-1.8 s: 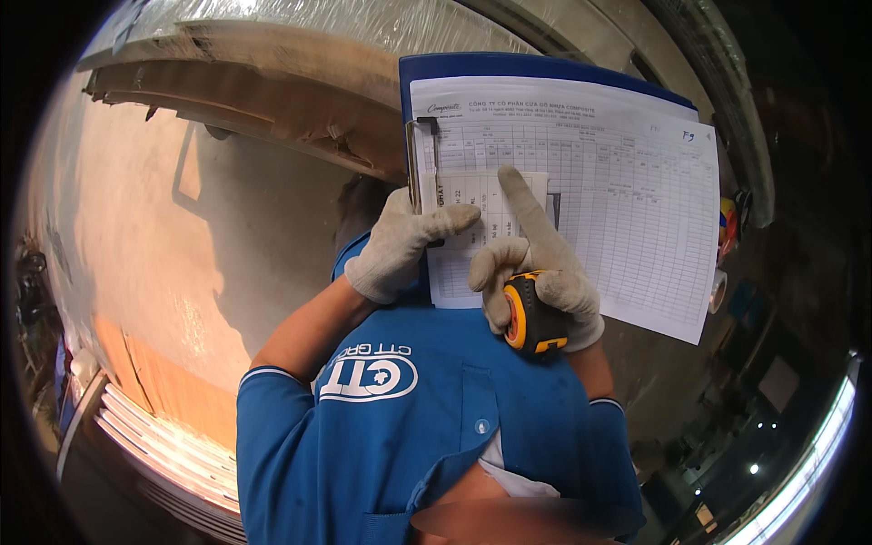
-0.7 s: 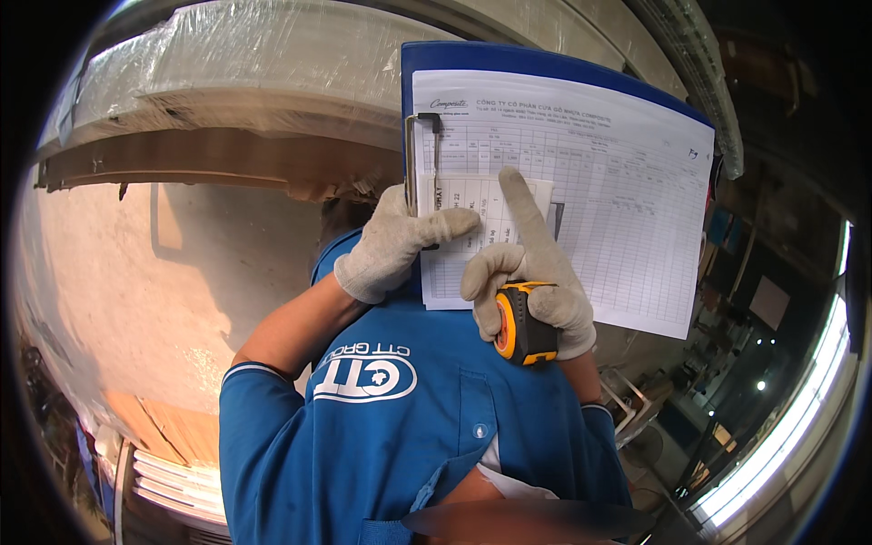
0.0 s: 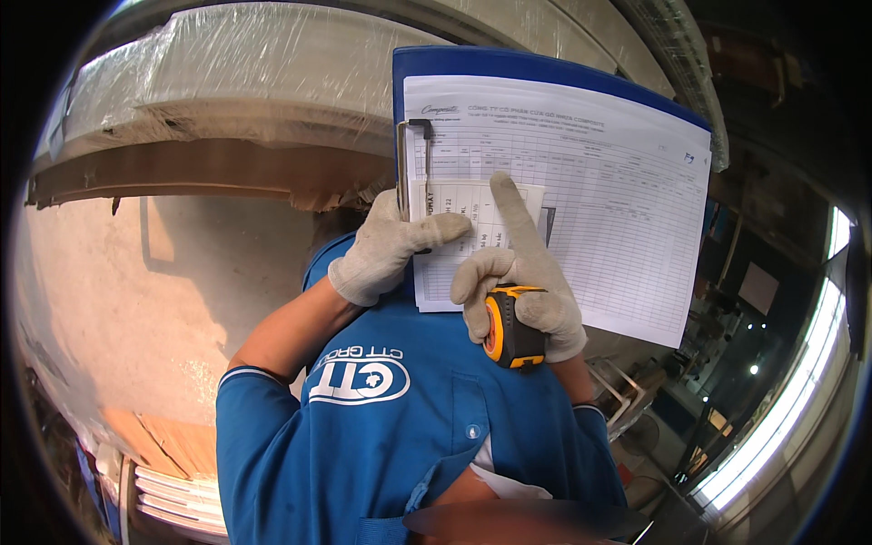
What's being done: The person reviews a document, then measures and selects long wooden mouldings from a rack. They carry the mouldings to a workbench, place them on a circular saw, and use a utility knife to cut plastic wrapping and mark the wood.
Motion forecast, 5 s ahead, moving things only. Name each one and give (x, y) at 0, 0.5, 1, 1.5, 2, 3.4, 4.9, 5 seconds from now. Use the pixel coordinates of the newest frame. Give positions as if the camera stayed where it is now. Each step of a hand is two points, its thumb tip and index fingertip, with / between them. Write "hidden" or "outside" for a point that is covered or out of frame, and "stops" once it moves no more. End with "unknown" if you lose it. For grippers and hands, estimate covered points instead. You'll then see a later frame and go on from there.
blue clipboard with papers: (549, 188) (554, 197) (556, 199) (561, 206) (562, 213) (578, 138) hidden hidden
yellow and black tape measure: (515, 327) (515, 328) (517, 328) (522, 333) (525, 337) (551, 330) (513, 471) (509, 470)
left hand: (468, 222)/(469, 198) (470, 224)/(474, 200) (470, 227)/(474, 203) (474, 233)/(476, 207) (479, 241)/(481, 216) (515, 257)/(499, 258) (512, 467)/(507, 469) (510, 470)/(504, 471)
right hand: (538, 305)/(498, 177) (552, 302)/(503, 178) (553, 303)/(505, 182) (542, 309)/(507, 190) (548, 311)/(511, 197) (591, 310)/(572, 277) (520, 474)/(515, 465) (515, 473)/(507, 465)

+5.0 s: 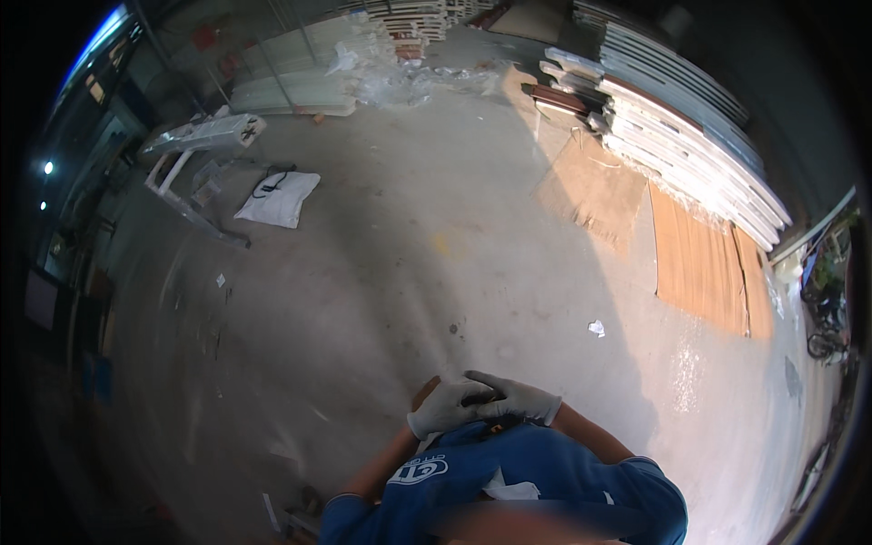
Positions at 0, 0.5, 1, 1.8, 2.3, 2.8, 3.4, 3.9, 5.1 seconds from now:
yellow and black tape measure: (493, 424) (521, 209) (494, 103) (490, 57) (481, 31) (507, 21) (522, 13) (537, 24) (548, 1)
left hand: (486, 409)/(494, 393) (505, 213)/(503, 207) (478, 104)/(475, 104) (488, 53)/(488, 61) (481, 29)/(481, 33) (504, 15)/(503, 17) (464, 2)/(466, 3) (488, 3)/(488, 5) outside
right hand: (480, 413)/(470, 376) (532, 196)/(518, 194) (491, 104)/(498, 94) (490, 58)/(486, 52) (478, 30)/(479, 30) (505, 26)/(508, 26) (526, 27)/(527, 29) (535, 23)/(536, 25) (551, 10)/(551, 12)

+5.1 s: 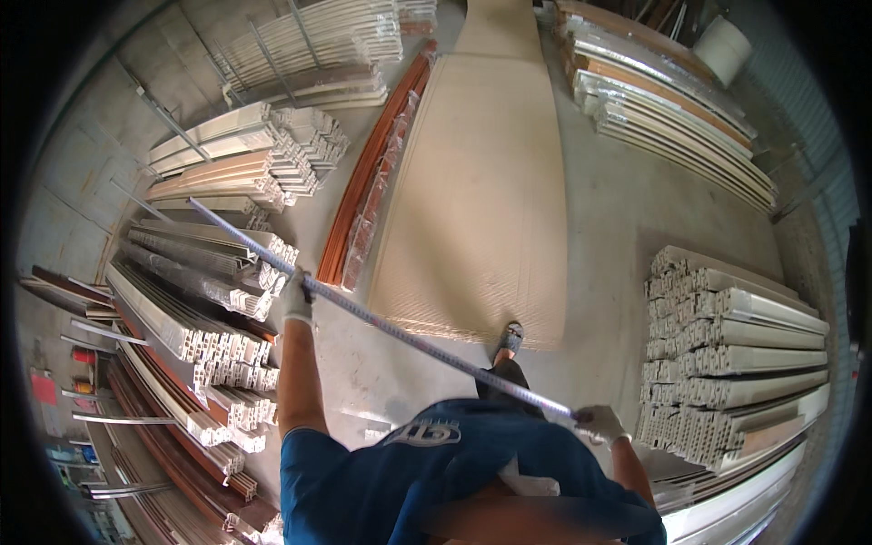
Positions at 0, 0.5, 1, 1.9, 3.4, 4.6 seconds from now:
yellow and black tape measure: (582, 420) (548, 218) (571, 119) (545, 33) outside outside
left hand: (297, 267)/(306, 274) (457, 180)/(464, 186) (422, 66)/(425, 71) (507, 15)/(508, 19) outside outside
right hand: (575, 430)/(576, 419) (540, 231)/(540, 227) (573, 157)/(571, 155) (546, 45)/(546, 47) outside outside

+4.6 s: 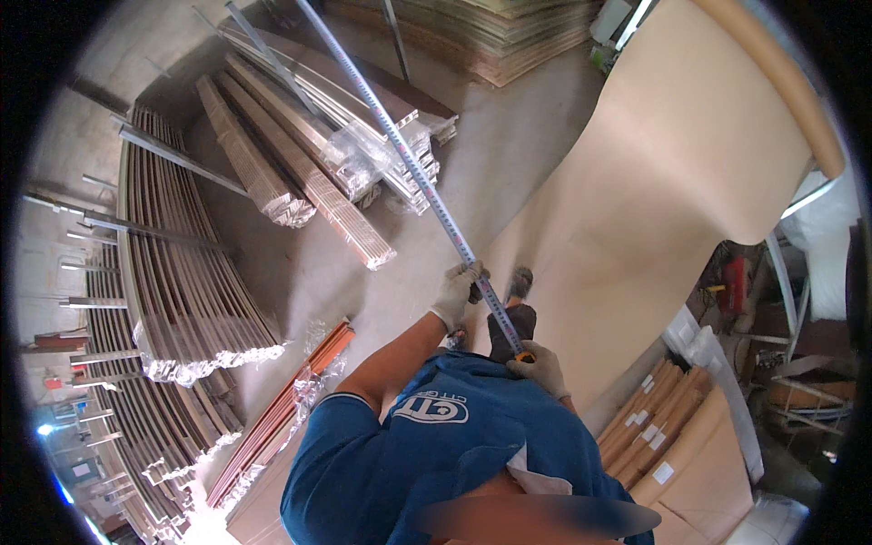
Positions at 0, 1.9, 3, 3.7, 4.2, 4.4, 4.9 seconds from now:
yellow and black tape measure: (526, 358) (585, 228) (483, 182) (514, 171) (527, 165) (527, 161) (524, 151)
left hand: (480, 261)/(486, 275) (418, 115)/(424, 124) (389, 99)/(394, 105) (426, 87)/(431, 96) (445, 71)/(447, 79) (451, 74)/(453, 81) (485, 100)/(483, 106)
right hand: (511, 365)/(517, 350) (570, 250)/(570, 242) (480, 199)/(485, 194) (509, 188)/(513, 185) (517, 181)/(517, 178) (515, 174)/(516, 172) (509, 159)/(523, 145)

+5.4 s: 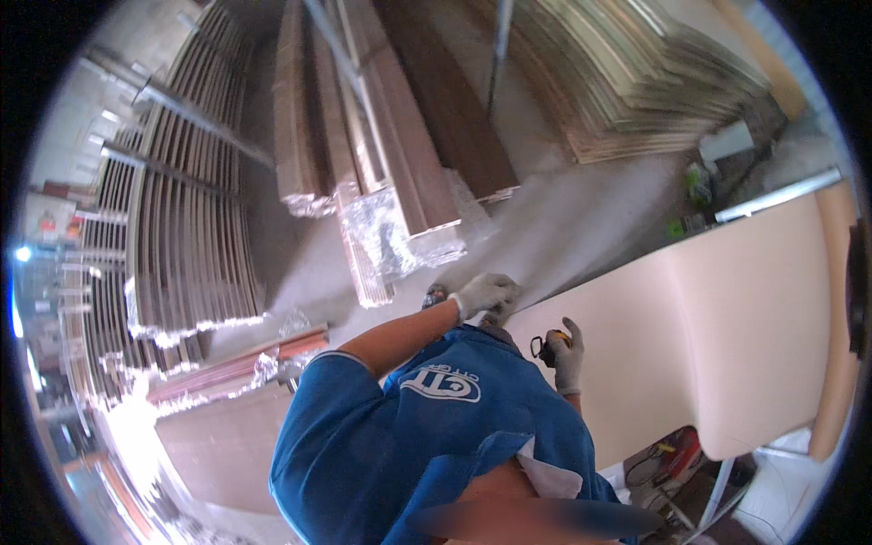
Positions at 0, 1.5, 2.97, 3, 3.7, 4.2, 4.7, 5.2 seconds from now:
long brown wooden mouldings: (396, 106) (396, 106) (396, 106) (396, 106) (396, 105) (399, 97) (406, 145) (436, 183)
left hand: (521, 292)/(517, 293) (437, 375)/(431, 372) (398, 298)/(397, 298) (398, 285)/(401, 285) (418, 236)/(439, 245) (414, 188)/(420, 200) (433, 281)/(436, 290) (481, 381)/(479, 392)
right hand: (550, 332)/(567, 318) (466, 390)/(468, 389) (460, 238)/(462, 233) (461, 229)/(464, 224) (442, 196)/(447, 195) (452, 181)/(451, 188) (431, 145)/(431, 159) (436, 157)/(443, 165)

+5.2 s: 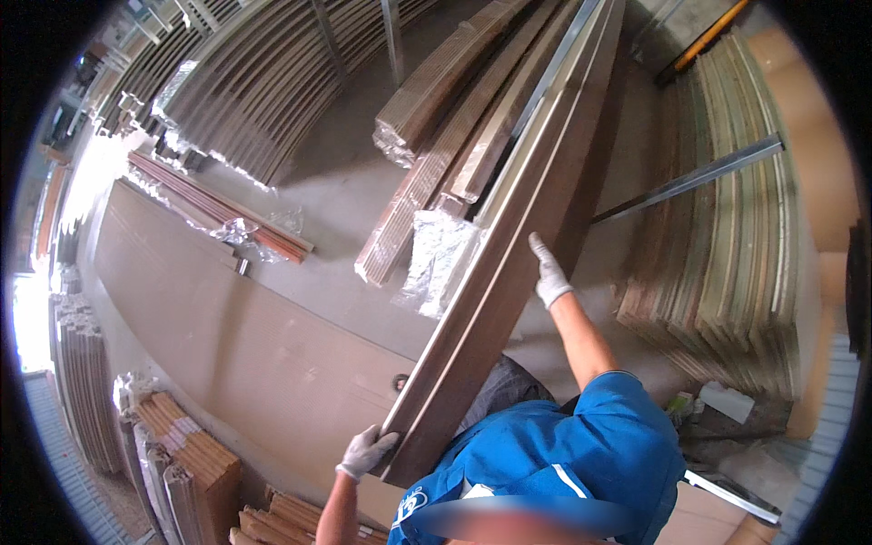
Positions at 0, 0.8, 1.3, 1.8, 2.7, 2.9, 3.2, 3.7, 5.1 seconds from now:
long brown wooden mouldings: (512, 259) (498, 272) (530, 250) (463, 387) (220, 325) (161, 295) (103, 264) (82, 237) (51, 171)
left hand: (392, 439)/(382, 441) (427, 360)/(423, 362) (379, 503)/(364, 497) (373, 525)/(353, 512) (198, 445)/(175, 444) (139, 409)/(121, 412) (89, 366)/(77, 366) (55, 314)/(53, 312) unknown
right hand: (533, 233)/(528, 238) (506, 312)/(491, 305) (564, 205)/(542, 208) (551, 279)/(518, 274) (79, 376)/(60, 301) unknown

